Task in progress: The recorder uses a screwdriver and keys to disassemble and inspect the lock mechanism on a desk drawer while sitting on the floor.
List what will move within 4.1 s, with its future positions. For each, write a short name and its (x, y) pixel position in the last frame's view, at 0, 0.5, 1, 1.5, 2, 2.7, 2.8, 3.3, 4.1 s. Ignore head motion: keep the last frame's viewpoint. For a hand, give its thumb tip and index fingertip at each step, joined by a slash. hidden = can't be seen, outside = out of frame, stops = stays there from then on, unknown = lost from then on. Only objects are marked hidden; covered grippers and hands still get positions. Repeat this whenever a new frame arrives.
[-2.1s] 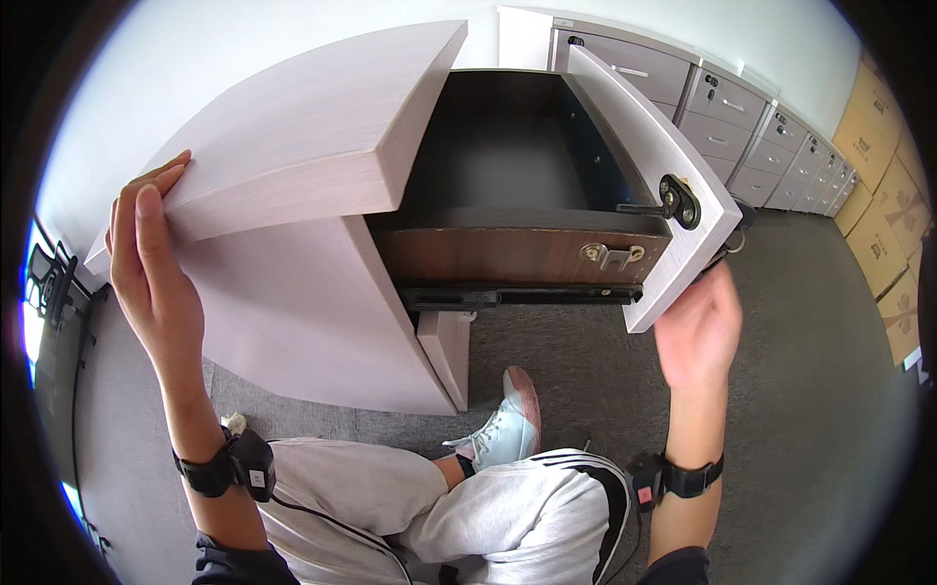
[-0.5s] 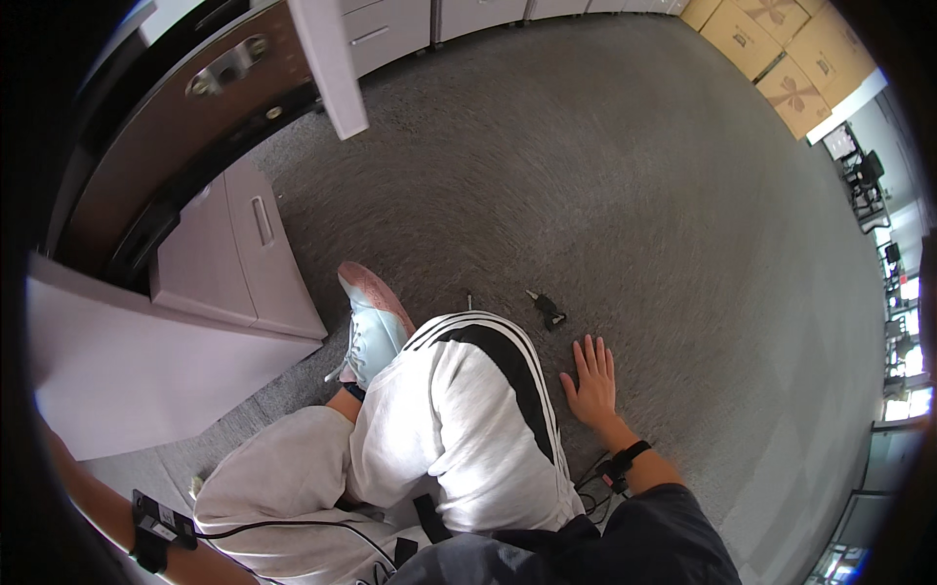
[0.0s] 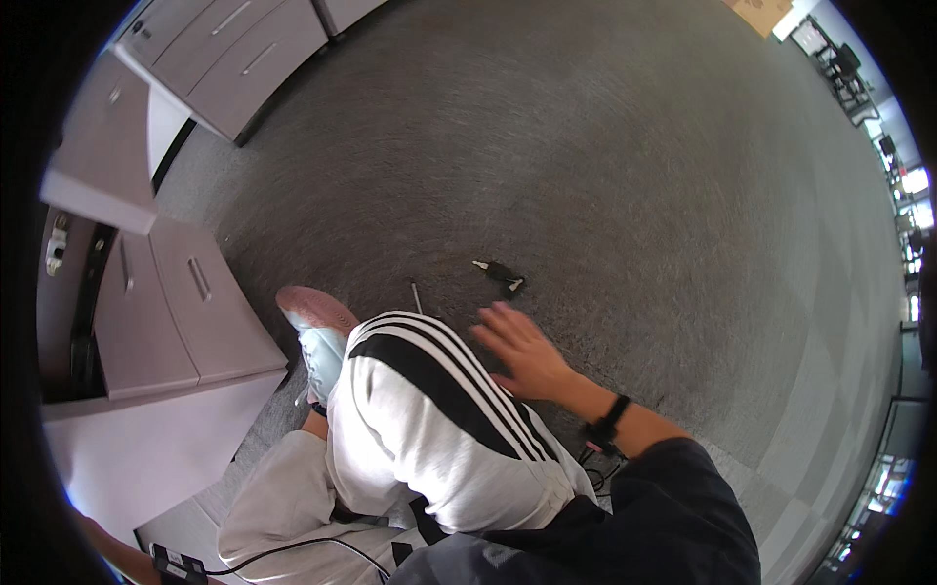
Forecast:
black and yellow screwdriver: (417, 300) (417, 300) (417, 288) (553, 237) (154, 378) (361, 429) (319, 429) (179, 414) (140, 367)
right hand: (491, 369)/(479, 323) (438, 374)/(416, 346) (438, 333)/(431, 292) (576, 224)/(539, 183) (220, 393)/(155, 280) (432, 490)/(417, 365) (415, 491)/(383, 392) (299, 518)/(273, 456) (239, 485)/(198, 393)

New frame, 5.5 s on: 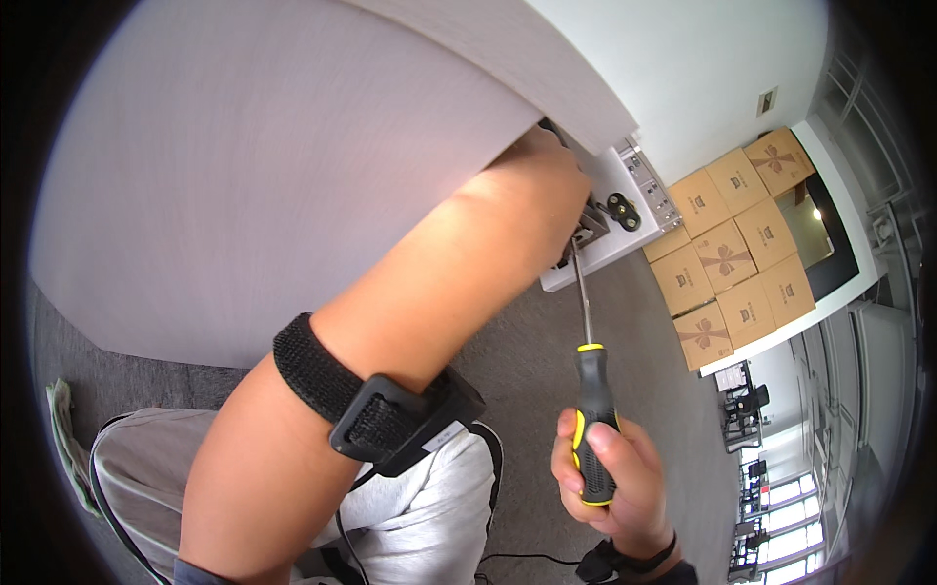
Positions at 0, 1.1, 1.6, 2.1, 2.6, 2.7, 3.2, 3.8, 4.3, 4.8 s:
black and yellow screwdriver: (593, 371) (607, 359) (610, 357) (604, 358) (609, 352) (610, 354) (607, 347) (609, 355) (595, 363) (585, 357)
left hand: (554, 235)/(533, 204) (561, 270)/(604, 222) (555, 257)/(602, 200) (552, 251)/(593, 200) (551, 242)/(594, 191) (548, 242)/(592, 191) (546, 240)/(583, 195) (612, 361)/(569, 406) (628, 341)/(591, 387) (624, 379)/(571, 413)
right hand: (598, 424)/(564, 428) (611, 391)/(631, 367) (633, 370)/(607, 398) (611, 393)/(630, 354) (638, 380)/(615, 390) (640, 379)/(610, 389) (597, 386)/(622, 364) (599, 398)/(648, 363) (643, 414)/(573, 445) (584, 435)/(558, 453)

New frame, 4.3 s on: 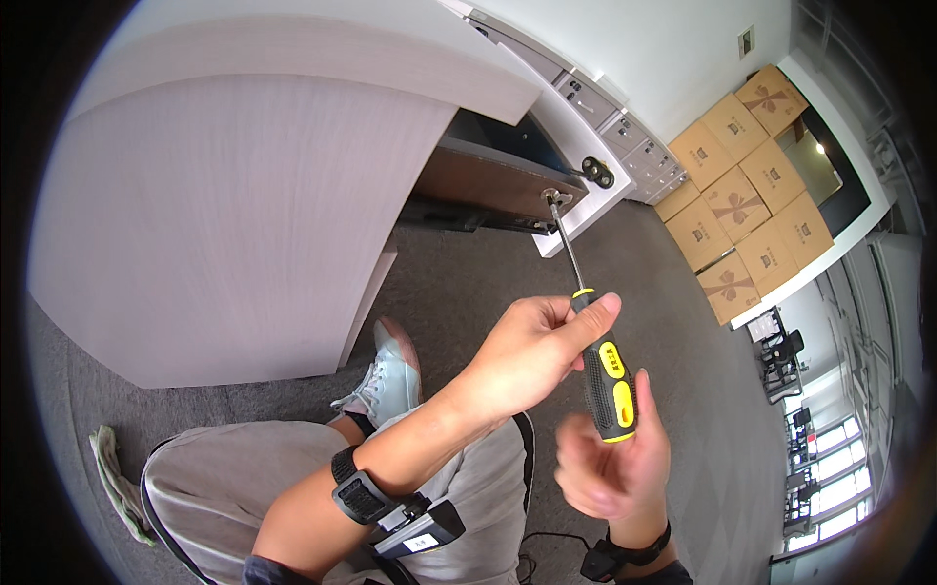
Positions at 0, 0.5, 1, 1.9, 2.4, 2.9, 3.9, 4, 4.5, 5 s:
left hand: (615, 290)/(591, 341) (621, 329)/(579, 370) (594, 309)/(605, 336) (593, 325)/(607, 348) (619, 343)/(622, 362) (616, 333)/(633, 342) (612, 334)/(629, 329) (613, 336)/(628, 326) (619, 342)/(625, 324) (621, 344)/(622, 330)
right hand: (650, 362)/(581, 398) (593, 388)/(574, 410) (624, 395)/(580, 434) (553, 418)/(602, 382) (599, 422)/(648, 383) (590, 417)/(649, 383) (622, 421)/(650, 388) (610, 418)/(642, 395) (606, 415)/(646, 392) (601, 424)/(647, 390)

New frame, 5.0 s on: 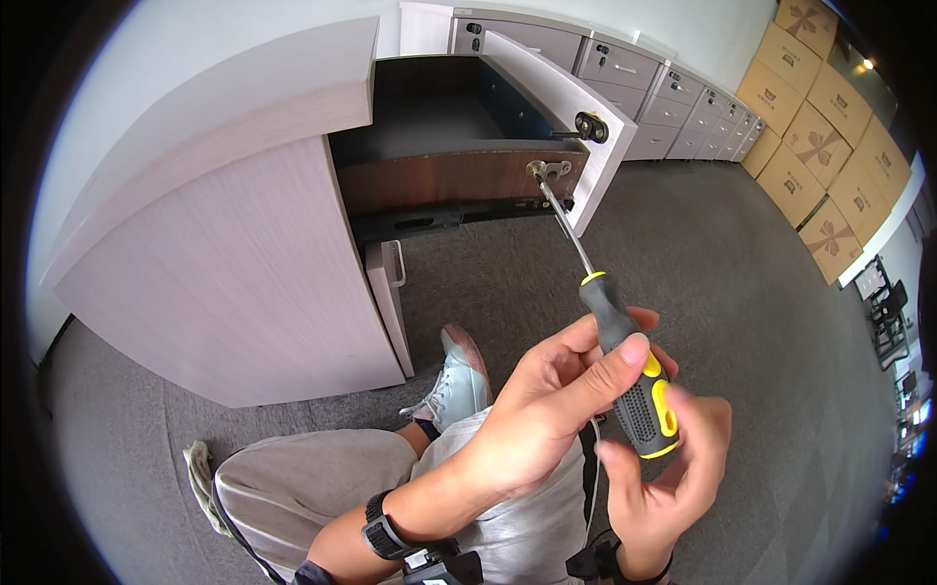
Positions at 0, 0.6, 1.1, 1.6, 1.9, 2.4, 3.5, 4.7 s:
black and yellow screwdriver: (605, 303) (601, 304) (598, 305) (596, 308) (596, 311) (605, 308) (603, 310) (723, 424)
left hand: (630, 339)/(653, 317) (621, 325)/(650, 316) (603, 330)/(630, 326) (589, 330)/(615, 338) (597, 338)/(626, 331) (601, 341)/(627, 320) (597, 305)/(621, 293) (618, 328)/(605, 328)
right hand: (616, 441)/(676, 398) (614, 447)/(664, 395) (588, 451)/(670, 401) (587, 454)/(639, 411) (593, 456)/(656, 391) (599, 448)/(664, 391) (617, 433)/(657, 368) (781, 466)/(782, 439)

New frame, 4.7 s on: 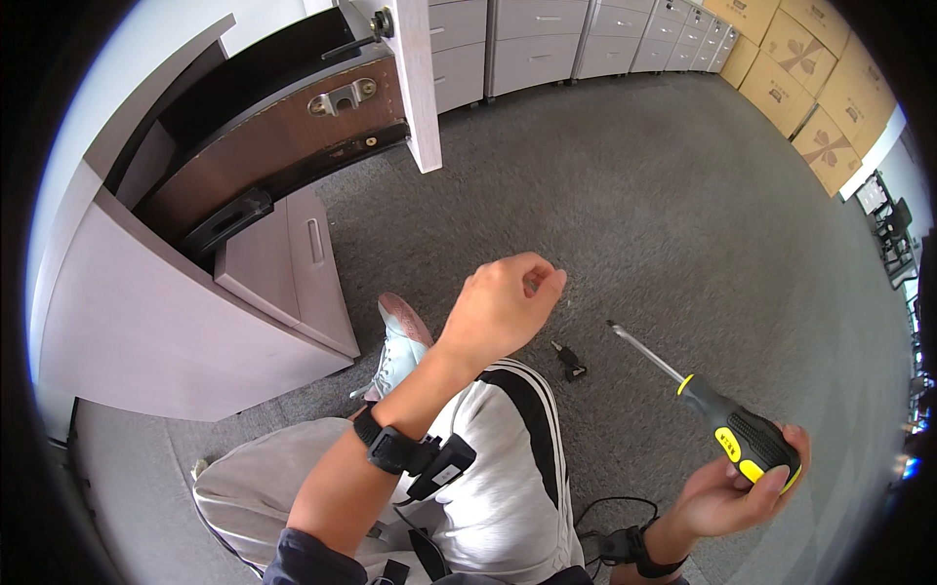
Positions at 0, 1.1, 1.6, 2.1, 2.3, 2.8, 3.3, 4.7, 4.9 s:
black and yellow screwdriver: (704, 399) (500, 238) (503, 235) (499, 238) (493, 227) (478, 225) (468, 224) (431, 237) (438, 222)
left hand: (555, 274)/(544, 275) (442, 201)/(519, 207) (450, 191)/(520, 200) (457, 189)/(514, 205) (473, 234)/(522, 247) (516, 267)/(586, 276) (468, 268)/(579, 264) (466, 285)/(520, 331) (457, 279)/(526, 329)
right hand: (780, 468)/(787, 421) (561, 455)/(629, 344) (560, 448)/(633, 333) (594, 470)/(626, 321) (619, 474)/(624, 326) (526, 409)/(579, 351) (560, 444)/(638, 375) (524, 437)/(585, 375) (560, 478)/(568, 402)

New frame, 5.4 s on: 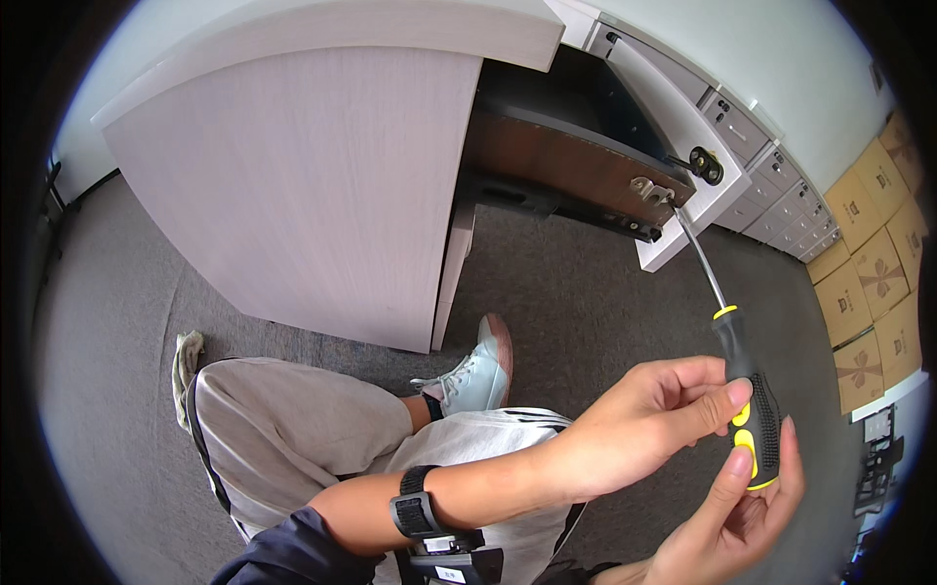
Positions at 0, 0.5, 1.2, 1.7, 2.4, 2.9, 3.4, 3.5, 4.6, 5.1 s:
black and yellow screwdriver: (732, 335) (715, 340) (711, 341) (705, 340) (708, 339) (707, 340) (704, 342) (707, 341) (703, 344) (710, 343)
left hand: (741, 388)/(750, 404) (736, 389)/(746, 401) (726, 398)/(733, 407) (722, 403)/(726, 406) (732, 397)/(733, 401) (721, 383)/(725, 380) (718, 402)/(721, 396) (724, 396)/(727, 393) (730, 375)/(723, 411) (721, 395)/(738, 407)
right hand: (749, 442)/(776, 423) (721, 458)/(745, 446) (703, 462)/(738, 443) (700, 461)/(736, 445) (699, 459)/(767, 428) (700, 476)/(753, 440) (686, 451)/(735, 434) (702, 469)/(733, 441) (708, 464)/(739, 432) (722, 464)/(753, 438)

